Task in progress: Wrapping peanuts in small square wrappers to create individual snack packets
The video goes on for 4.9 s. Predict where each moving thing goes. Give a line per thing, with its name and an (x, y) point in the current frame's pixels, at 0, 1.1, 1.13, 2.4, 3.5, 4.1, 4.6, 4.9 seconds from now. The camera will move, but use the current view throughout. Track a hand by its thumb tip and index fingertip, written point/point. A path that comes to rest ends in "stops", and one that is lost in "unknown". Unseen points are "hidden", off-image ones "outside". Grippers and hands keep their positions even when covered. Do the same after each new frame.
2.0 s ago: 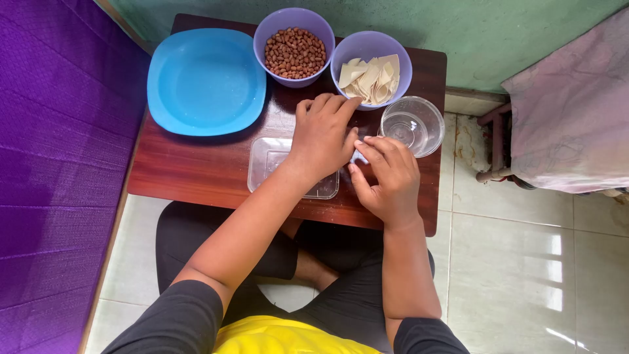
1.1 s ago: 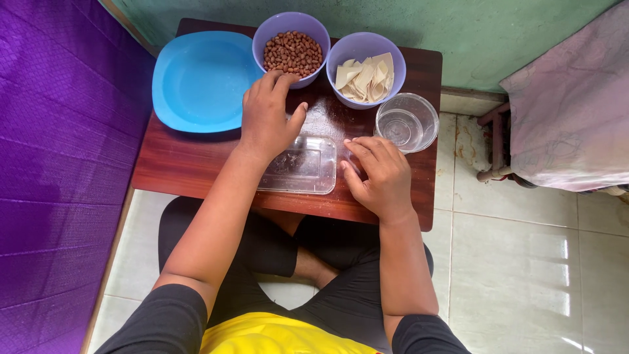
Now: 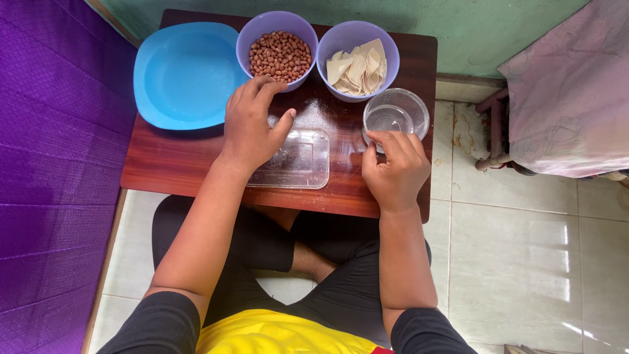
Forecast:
purple bowl of peanuts: (277, 51) (307, 50) (306, 49) (301, 50) (298, 43) (288, 58) (294, 57) (294, 57)
clear round cup of water: (395, 120) (372, 125) (372, 125) (368, 127) (339, 112) stops
left hand: (292, 114)/(286, 88) (320, 127)/(317, 92) (319, 127)/(318, 91) (293, 175)/(295, 152) (282, 88)/(287, 76) (285, 92)/(286, 50) (287, 79)/(286, 69) (293, 52)/(288, 55)
right hand: (375, 142)/(367, 137) (359, 153)/(351, 153) (359, 153)/(351, 153) (354, 153)/(355, 147) (314, 95)/(313, 75) (304, 73)/(291, 38) (312, 81)/(307, 78) (309, 61)/(299, 53)

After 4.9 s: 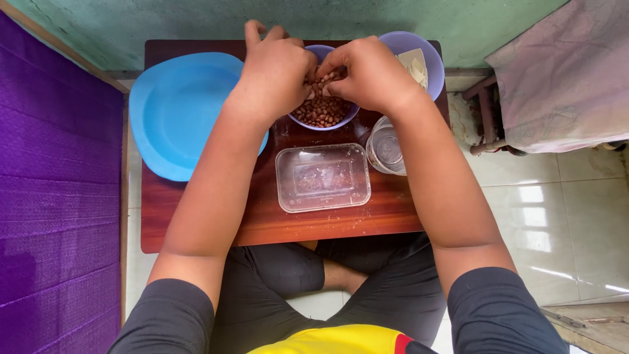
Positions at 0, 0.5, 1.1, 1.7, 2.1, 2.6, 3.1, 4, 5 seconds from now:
left hand: (309, 77)/(304, 81) (284, 91)/(289, 101) (310, 103)/(312, 90) (319, 70)/(326, 71) (321, 79)/(332, 63) (231, 73)/(221, 60) (205, 106)/(220, 105) (315, 81)/(324, 82) (328, 77)/(334, 61)
right hand: (332, 87)/(320, 80) (338, 102)/(315, 106) (348, 93)/(330, 66) (332, 88)/(324, 81) (336, 87)/(328, 62) (272, 115)/(260, 103) (236, 124)/(243, 123) (342, 90)/(333, 85) (373, 70)/(370, 56)

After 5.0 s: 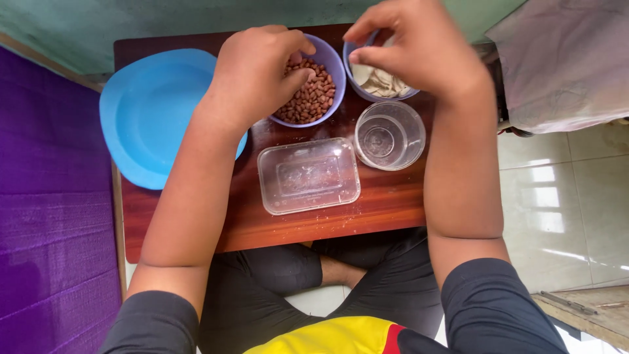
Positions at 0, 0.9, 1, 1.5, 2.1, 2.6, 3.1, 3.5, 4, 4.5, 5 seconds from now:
small square cream wrapper: hidden (369, 70) (368, 66) (361, 147) (341, 236) (311, 295) (308, 306) (327, 219) (363, 173) (359, 186) (346, 182)
left hand: (304, 70)/(309, 52) (372, 87)/(368, 65) (366, 84)/(362, 54) (367, 166)/(361, 140) (347, 244)/(339, 223) (308, 302)/(297, 278) (302, 311)/(291, 286) (319, 221)/(306, 203) (356, 176)/(344, 162) (362, 186)/(357, 171) (344, 183)/(341, 170)
right hand: (351, 59)/(346, 43) (380, 66)/(373, 62) (377, 65)/(376, 61) (365, 144)/(371, 128) (345, 228)/(351, 211) (320, 289)/(327, 273) (323, 299)/(328, 285) (342, 210)/(344, 196) (377, 181)/(377, 149) (370, 183)/(378, 184) (372, 195)/(383, 175)

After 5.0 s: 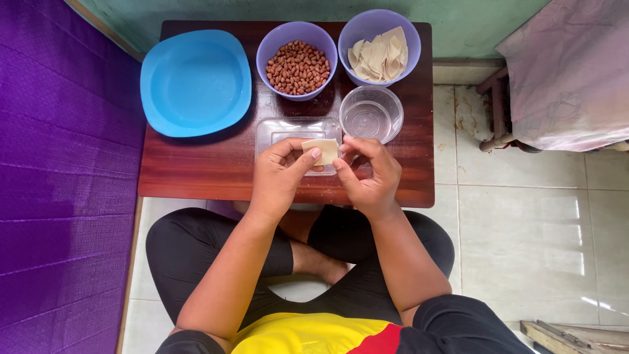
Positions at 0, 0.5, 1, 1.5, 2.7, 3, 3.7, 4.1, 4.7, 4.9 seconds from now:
small square cream wrapper: (321, 151) (324, 163) (300, 170) (302, 159) (308, 163) (309, 161) (307, 162) (300, 163) (314, 164) (311, 169)
left hand: (319, 151)/(319, 141) (327, 166)/(324, 149) (297, 169)/(293, 155) (299, 165)/(288, 139) (311, 168)/(307, 155) (307, 169)/(303, 161) (305, 169)/(299, 161) (297, 165)/(292, 164) (296, 182)/(305, 168) (303, 171)/(288, 153)
right hand: (334, 156)/(345, 140) (330, 157)/(332, 150) (307, 169)/(310, 158) (314, 161)/(317, 151) (319, 157)/(321, 151) (320, 155)/(321, 149) (318, 157)/(322, 151) (317, 172)/(319, 160) (323, 159)/(333, 149) (317, 165)/(329, 148)

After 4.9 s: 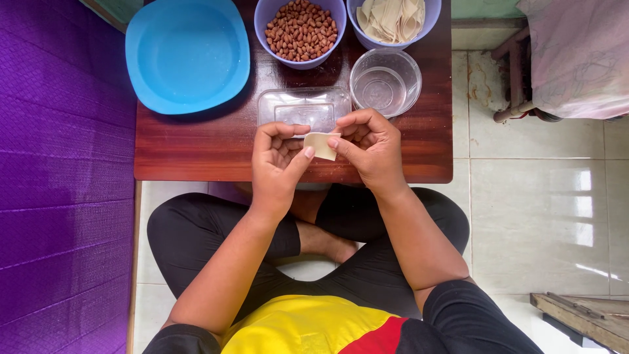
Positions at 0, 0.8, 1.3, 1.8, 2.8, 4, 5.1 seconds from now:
small square cream wrapper: (321, 145) (324, 153) (319, 147) (314, 143) (322, 146) (327, 152) (323, 132)
left hand: (313, 147)/(295, 128) (319, 144)/(317, 141) (311, 140)/(310, 137) (303, 136)/(303, 137) (317, 152)/(315, 150) (336, 171)/(332, 172) (313, 146)/(309, 132)
right hand: (328, 141)/(340, 121) (323, 143)/(326, 140) (324, 141)/(327, 140) (320, 148)/(323, 146) (332, 142)/(336, 144) (331, 137)/(335, 138) (324, 143)/(333, 146)

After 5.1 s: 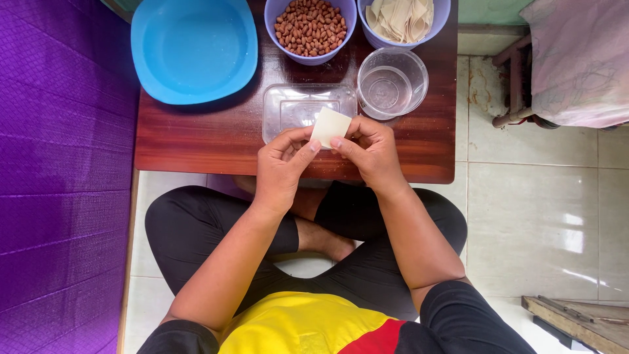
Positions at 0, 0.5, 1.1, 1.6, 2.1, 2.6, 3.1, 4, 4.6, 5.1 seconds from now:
small square cream wrapper: (330, 128) (323, 137) (322, 142) (323, 136) (317, 138) (318, 142) (318, 138) (318, 140) (320, 141) (322, 137)
left hand: (320, 142)/(316, 127) (317, 138)/(311, 126) (315, 142)/(311, 142) (320, 147)/(314, 135) (302, 133)/(300, 132) (308, 138)/(301, 135) (310, 137)/(305, 132) (309, 137)/(311, 135) (304, 129)/(318, 128) (313, 139)/(308, 124)
right hand: (330, 140)/(339, 142) (325, 144)/(333, 144) (331, 137)/(333, 130) (331, 138)/(333, 132) (328, 134)/(330, 122) (329, 137)/(334, 129) (320, 147)/(325, 125) (322, 149)/(326, 122) (326, 142)/(336, 113) (334, 144)/(339, 113)

